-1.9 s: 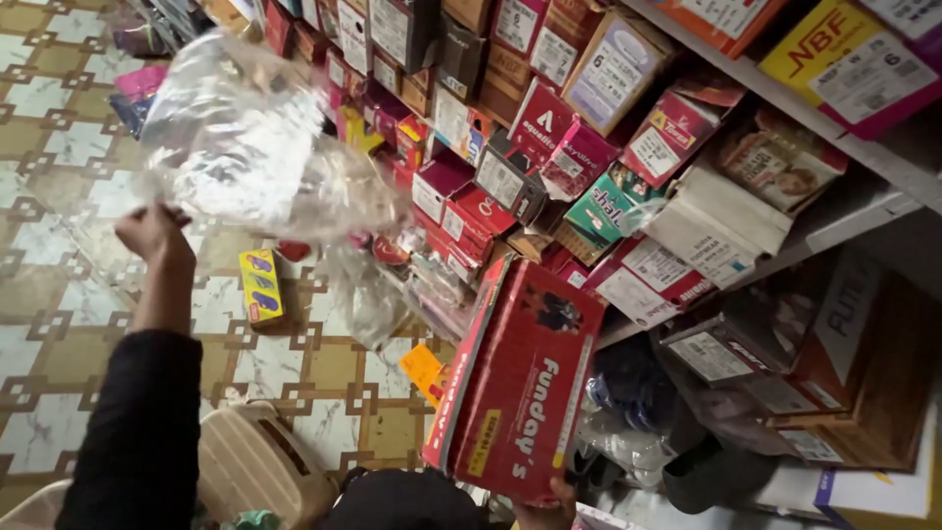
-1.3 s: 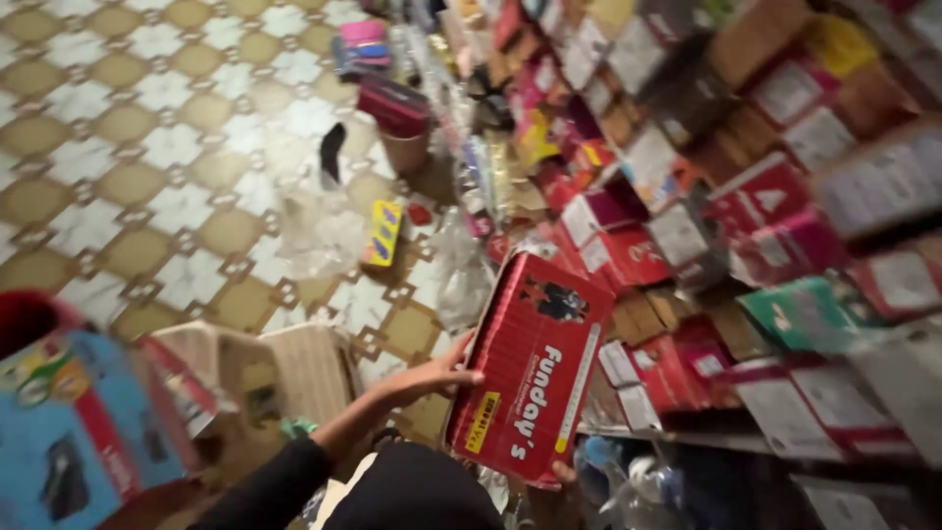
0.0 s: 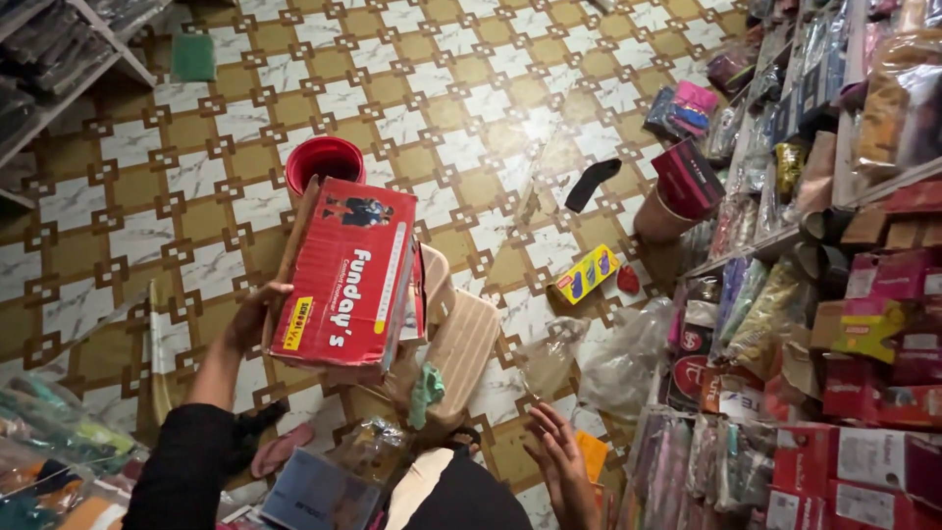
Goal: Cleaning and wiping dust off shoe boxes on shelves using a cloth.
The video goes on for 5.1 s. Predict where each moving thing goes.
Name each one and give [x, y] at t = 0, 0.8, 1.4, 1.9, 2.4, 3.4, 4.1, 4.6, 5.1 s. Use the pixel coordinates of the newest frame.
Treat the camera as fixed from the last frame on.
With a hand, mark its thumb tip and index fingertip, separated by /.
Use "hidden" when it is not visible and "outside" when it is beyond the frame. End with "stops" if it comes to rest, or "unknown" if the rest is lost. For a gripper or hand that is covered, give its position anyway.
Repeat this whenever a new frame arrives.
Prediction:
red Funday's shoe box: [344, 277] [347, 277] [347, 276] [405, 271] stops
grey Sparx shoe box: outside outside outside outside outside outside outside [468, 225] [365, 215]
left hand: [283, 283]/[312, 287] [261, 265]/[304, 269] [253, 258]/[299, 268] [351, 265]/[319, 223] [730, 491]/[802, 445] outside outside/[788, 478] [437, 352]/[398, 255] [288, 301]/[312, 237]
right hand: [548, 434]/[544, 405] [564, 433]/[556, 409] [586, 444]/[577, 420] [685, 517]/[712, 514] outside outside unknown

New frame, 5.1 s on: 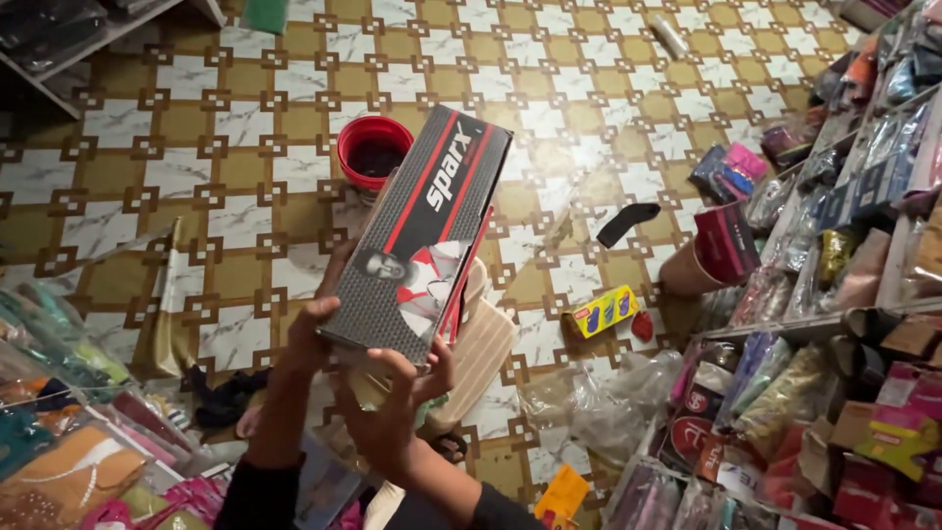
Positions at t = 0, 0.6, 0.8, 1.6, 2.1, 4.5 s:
left hand: [330, 304]/[359, 242] [284, 250]/[355, 225] [283, 241]/[353, 218] [233, 258]/[283, 215] [509, 482]/[518, 475] outside/[483, 429]
right hand: [338, 376]/[383, 356] [354, 387]/[398, 350] [396, 373]/[440, 343] [546, 443]/[597, 436] outside unknown

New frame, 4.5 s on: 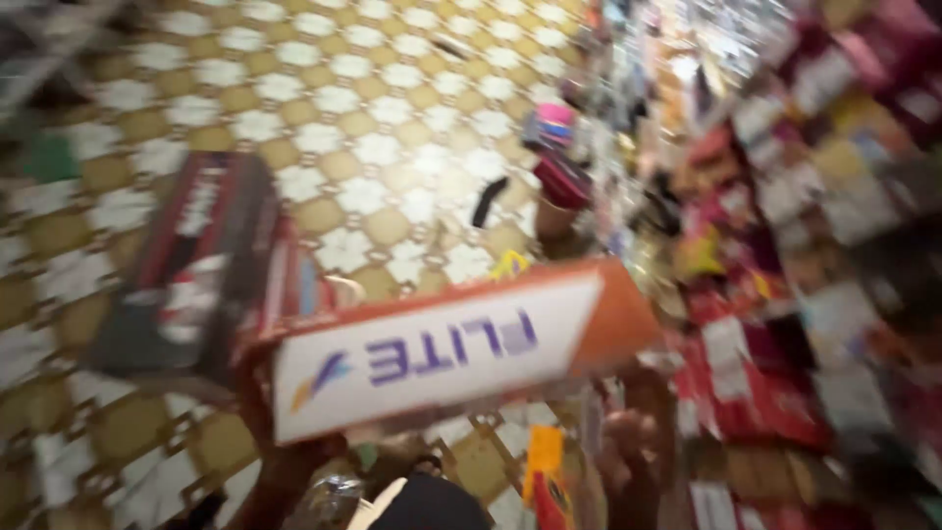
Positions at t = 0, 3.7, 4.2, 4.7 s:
orange and white Flite shoe box: [456, 350] hidden [216, 156] [216, 156]
brown NBF shoe box: hidden hidden [624, 427] [267, 86]
left hand: [374, 491]/[329, 400] [570, 440]/[603, 380] [482, 382]/[501, 298] [124, 117]/[45, 90]

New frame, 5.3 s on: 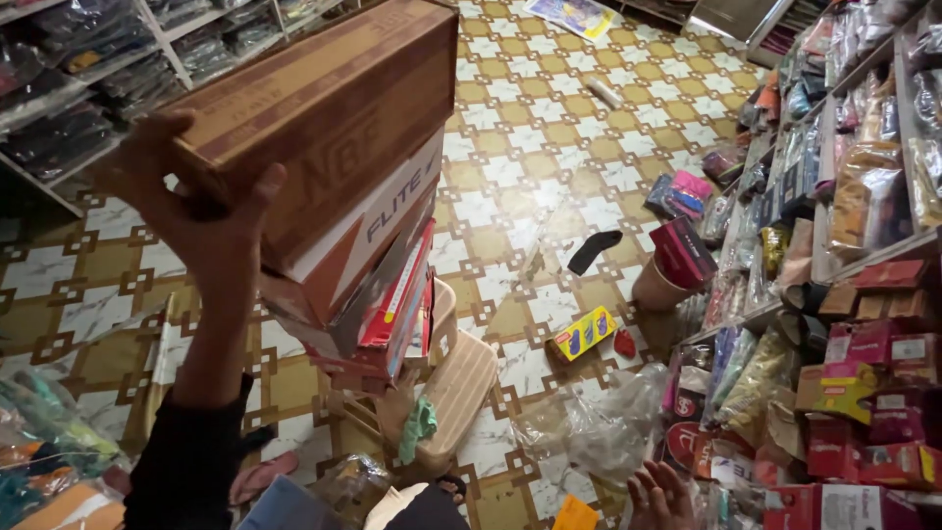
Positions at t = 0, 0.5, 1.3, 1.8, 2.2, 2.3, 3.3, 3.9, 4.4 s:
left hand: [272, 171]/[189, 130] [292, 206]/[148, 167] [298, 228]/[171, 181] [306, 256]/[190, 231] [548, 473]/[538, 448] [558, 479]/[554, 453] [568, 448]/[595, 428] [586, 486]/[615, 460] [500, 459]/[509, 420]

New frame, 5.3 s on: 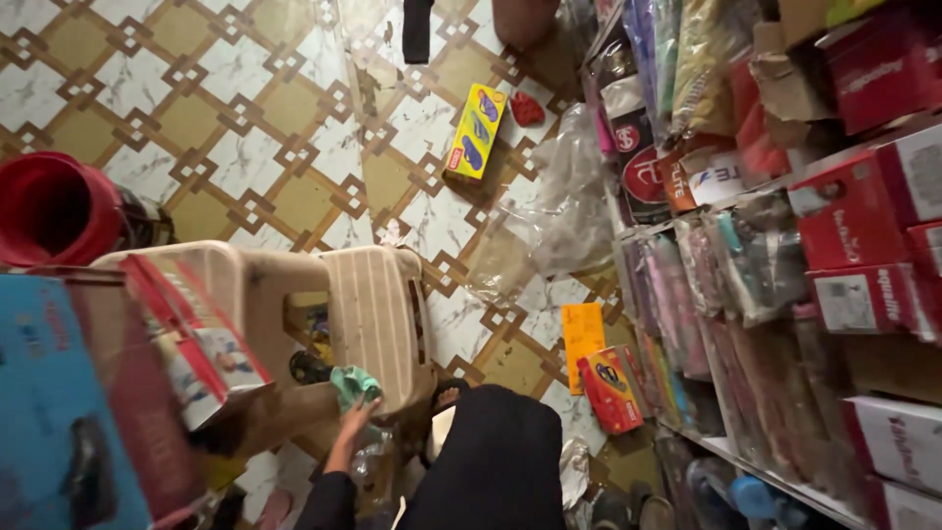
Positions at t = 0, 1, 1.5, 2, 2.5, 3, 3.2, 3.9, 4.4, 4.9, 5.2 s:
green cloth: [353, 387] outside outside outside outside hidden hidden hidden hidden hidden hidden
left hand: [388, 391]/[371, 383] [603, 496]/[608, 453] outside outside outside outside outside outside outside outside outside

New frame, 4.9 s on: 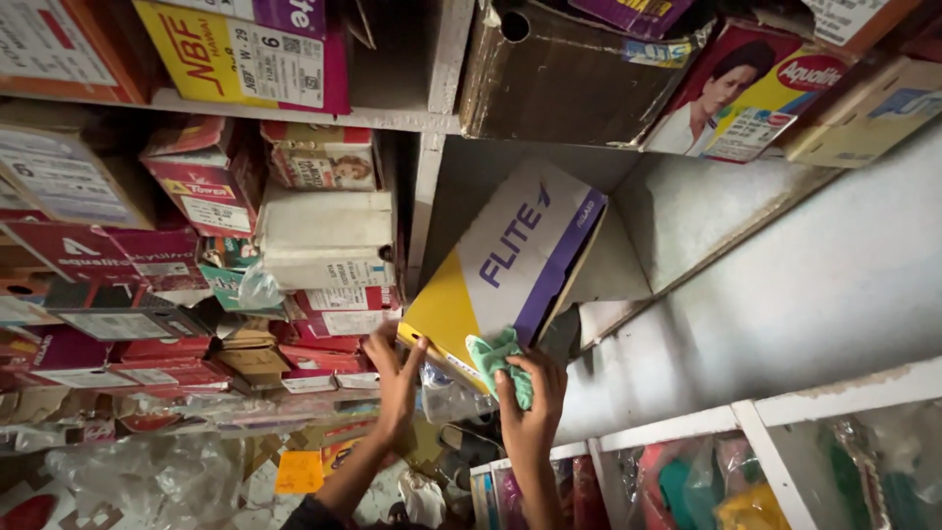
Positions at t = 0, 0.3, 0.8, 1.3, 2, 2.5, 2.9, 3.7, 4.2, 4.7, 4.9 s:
yellow, white and purple Flite shoe box: [505, 272] [508, 273] [478, 305] [488, 321] [491, 312] [489, 315] [488, 312] [480, 334] [489, 326] [474, 333] [475, 326]
green cloth: [500, 362] [500, 365] [421, 355] [448, 264] [434, 335] [519, 285] [492, 316] [521, 225] [460, 335] [514, 222] [560, 239]
left hand: [427, 342]/[385, 320] [446, 356]/[394, 328] [414, 396]/[374, 366] [411, 404]/[368, 370] [414, 397]/[371, 367] [411, 403]/[366, 369] [411, 400]/[368, 370] [421, 410]/[370, 373] [434, 413]/[376, 378] [425, 406]/[379, 373] [425, 399]/[378, 370]
right hand: [499, 372]/[512, 360] [499, 374]/[512, 363] [441, 372]/[440, 342] [477, 278]/[461, 257] [474, 346]/[474, 298] [501, 304]/[539, 271] [492, 348]/[507, 302] [511, 262]/[516, 236] [469, 361]/[476, 315] [510, 255]/[517, 223] [542, 263]/[568, 234]

